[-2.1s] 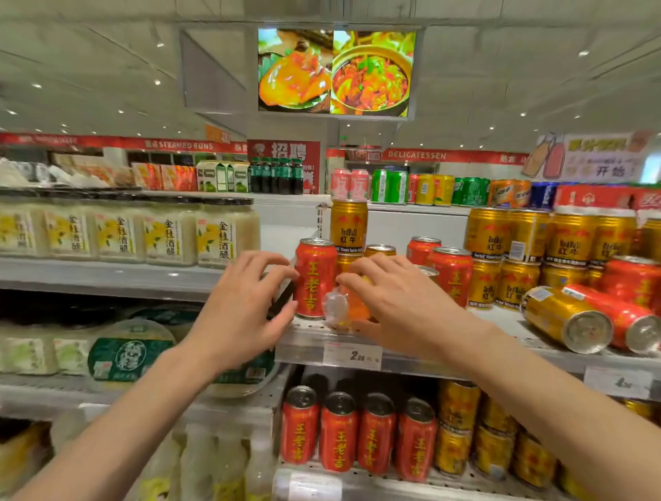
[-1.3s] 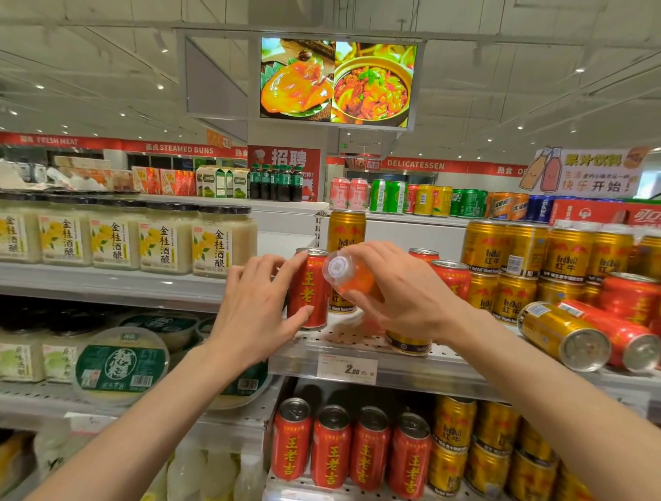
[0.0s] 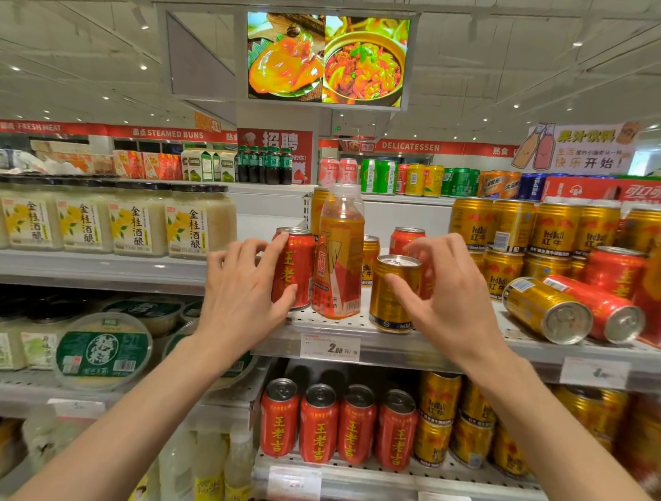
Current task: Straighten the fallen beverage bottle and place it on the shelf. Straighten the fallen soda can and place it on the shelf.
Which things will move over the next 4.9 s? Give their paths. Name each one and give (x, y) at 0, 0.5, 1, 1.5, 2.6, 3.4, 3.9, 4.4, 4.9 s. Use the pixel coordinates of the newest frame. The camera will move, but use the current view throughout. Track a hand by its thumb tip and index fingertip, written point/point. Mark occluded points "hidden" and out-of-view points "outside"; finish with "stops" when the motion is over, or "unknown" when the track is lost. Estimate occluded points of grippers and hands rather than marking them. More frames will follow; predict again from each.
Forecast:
gold Red Bull can: (395, 294) (382, 284) stops
gold Red Bull can: (546, 310) (546, 310) (546, 310) (546, 310) (546, 310) (551, 295) (516, 296) (498, 288) (496, 288)
left hand: (295, 283)/(278, 235) (295, 287)/(280, 238) (315, 358)/(308, 312) (399, 448)/(394, 415) (520, 343)/(502, 322) (526, 342)/(498, 331) (524, 342)/(496, 330) (529, 344)/(495, 332) (533, 345)/(491, 334)
right hand: (390, 277)/(409, 250) (377, 305)/(387, 291) (400, 373)/(402, 346) (530, 467)/(528, 443) (611, 330)/(604, 305) (566, 306)/(561, 264) (534, 290)/(521, 259) (529, 291)/(521, 243) (582, 329)/(590, 284)

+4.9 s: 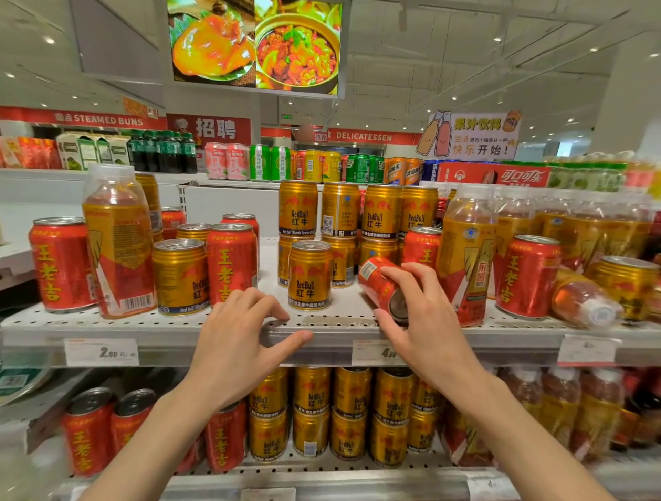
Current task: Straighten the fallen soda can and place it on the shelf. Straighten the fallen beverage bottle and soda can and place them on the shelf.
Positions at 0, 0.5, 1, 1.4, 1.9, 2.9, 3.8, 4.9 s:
red herbal tea can: (385, 286) (372, 270) (363, 269) stops
amber drink bottle: (584, 301) (584, 301) (584, 301) (584, 301) (584, 301) (584, 301) (584, 301) (599, 254)
left hand: (309, 332)/(287, 323) (307, 331)/(285, 325) (308, 332)/(285, 325) (307, 332)/(285, 325) (286, 383)/(282, 339) (475, 453)/(458, 418) (582, 342)/(570, 313) (569, 344)/(550, 327)
right hand: (376, 311)/(385, 266) (358, 255)/(377, 229) (348, 278)/(387, 229) (351, 284)/(384, 238) (377, 406)/(378, 361) (578, 452)/(566, 427) (655, 344)/(646, 315) (622, 251)/(627, 214)

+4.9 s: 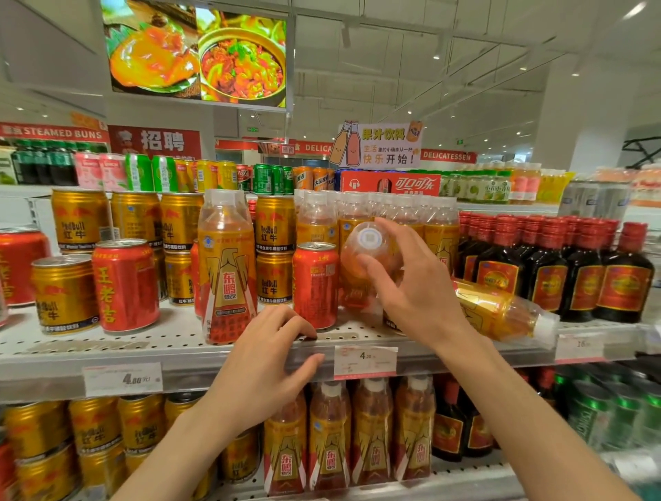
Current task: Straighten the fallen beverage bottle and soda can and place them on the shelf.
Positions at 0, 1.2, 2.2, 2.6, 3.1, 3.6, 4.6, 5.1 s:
amber drink bottle: (499, 313) (499, 313) (479, 307) (484, 284) (441, 262) (445, 261) (444, 254) (444, 254)
gold Red Bull can: (393, 320) (393, 320) (393, 320) (393, 320) (393, 320) (393, 320) (408, 297) (418, 308)
left hand: (325, 357)/(316, 339) (328, 357)/(317, 339) (396, 354)/(387, 336) (398, 351)/(389, 334) (397, 351)/(389, 328) (396, 352)/(389, 328) (374, 350)/(367, 325) (421, 351)/(394, 307)
right hand: (363, 257)/(375, 218) (346, 226)/(372, 172) (480, 330)/(509, 286) (487, 288)/(526, 239) (431, 235)/(461, 194) (442, 256)/(467, 209) (407, 288)/(423, 271) (438, 288)/(456, 299)

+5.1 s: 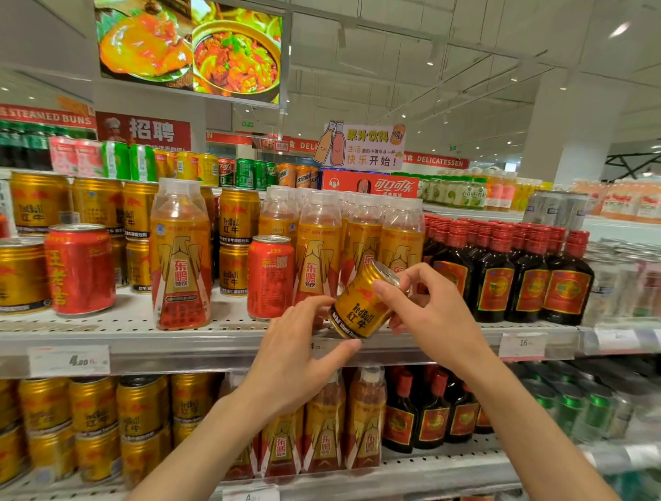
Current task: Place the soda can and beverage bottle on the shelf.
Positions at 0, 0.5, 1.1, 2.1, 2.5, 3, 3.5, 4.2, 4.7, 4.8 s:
gold Red Bull can: (366, 302) (327, 316) (117, 304) (98, 293) (109, 288) stops
amber drink bottle: (181, 254) (181, 254) (181, 254) (175, 255) (183, 258) (204, 268) (328, 274) (361, 266) (356, 264) (354, 258)
left hand: (360, 342)/(341, 299) (317, 357)/(296, 314) (87, 355)/(79, 288) (81, 320)/(68, 275) (105, 317)/(77, 270) (134, 348)/(137, 302) (300, 352)/(293, 308) (287, 310)/(279, 296) (274, 296)/(247, 285) (276, 296)/(245, 279)
right hand: (379, 283)/(398, 294) (349, 294)/(366, 310) (101, 271)/(143, 285) (129, 281)/(209, 235) (142, 282)/(218, 239) (167, 287)/(223, 261) (305, 294)/(345, 262) (342, 286)/(391, 245) (346, 296)/(387, 253) (347, 296)/(388, 254)

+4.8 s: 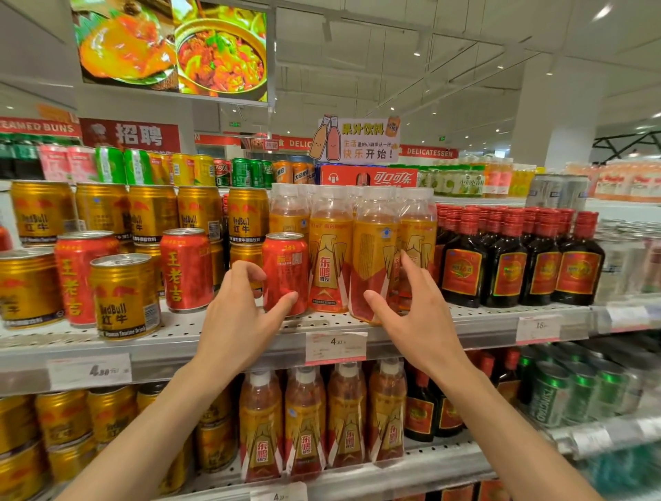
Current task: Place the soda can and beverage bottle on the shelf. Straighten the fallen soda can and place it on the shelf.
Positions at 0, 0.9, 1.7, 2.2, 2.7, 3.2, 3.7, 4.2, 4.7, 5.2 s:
red herbal tea can: (285, 274) (273, 290) (232, 365) (23, 406) outside outside outside outside outside outside
left hand: (296, 293)/(263, 278) (280, 316)/(254, 258) (204, 413)/(199, 345) outside outside outside outside outside outside outside
right hand: (367, 289)/(405, 245) (332, 286)/(338, 275) (235, 345)/(240, 325) outside outside outside outside outside outside outside

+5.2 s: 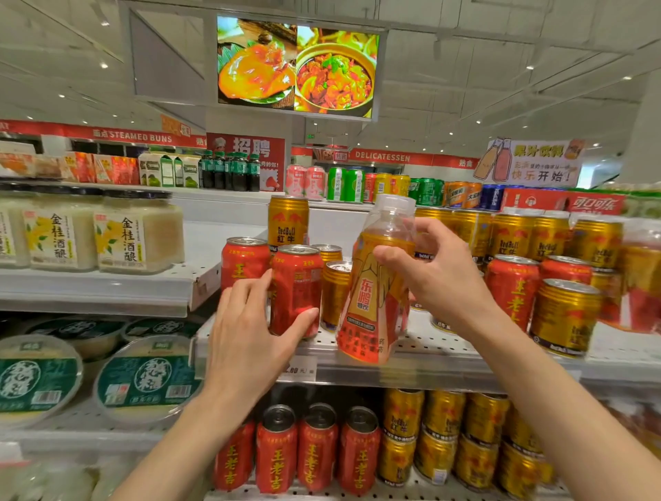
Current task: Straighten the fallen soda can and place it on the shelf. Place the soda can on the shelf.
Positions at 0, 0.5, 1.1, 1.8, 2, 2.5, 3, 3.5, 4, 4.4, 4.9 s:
amber drink bottle: (377, 280) (381, 280) (443, 314) outside outside outside stops
red herbal tea can: (510, 291) (510, 291) (510, 291) (510, 291) (510, 291) (510, 291) (510, 291) (510, 291) (504, 296) (501, 295) (507, 312)
gold Red Bull can: (565, 317) (565, 317) (565, 317) (565, 317) (565, 317) (565, 317) (565, 317) (565, 317) (566, 317) (570, 314) (591, 316)
left hand: (315, 314)/(271, 270) (326, 330)/(305, 296) (436, 395)/(407, 321) outside outside outside/(655, 290) outside (574, 329)/(569, 312) (554, 280)/(523, 239) (558, 288)/(508, 240) (558, 305)/(511, 258)
right hand: (379, 244)/(399, 216) (387, 242)/(411, 219) (471, 280)/(486, 266) outside outside outside outside (642, 318)/(633, 317) (585, 299)/(573, 282) (586, 297)/(580, 284) (607, 317)/(600, 292)

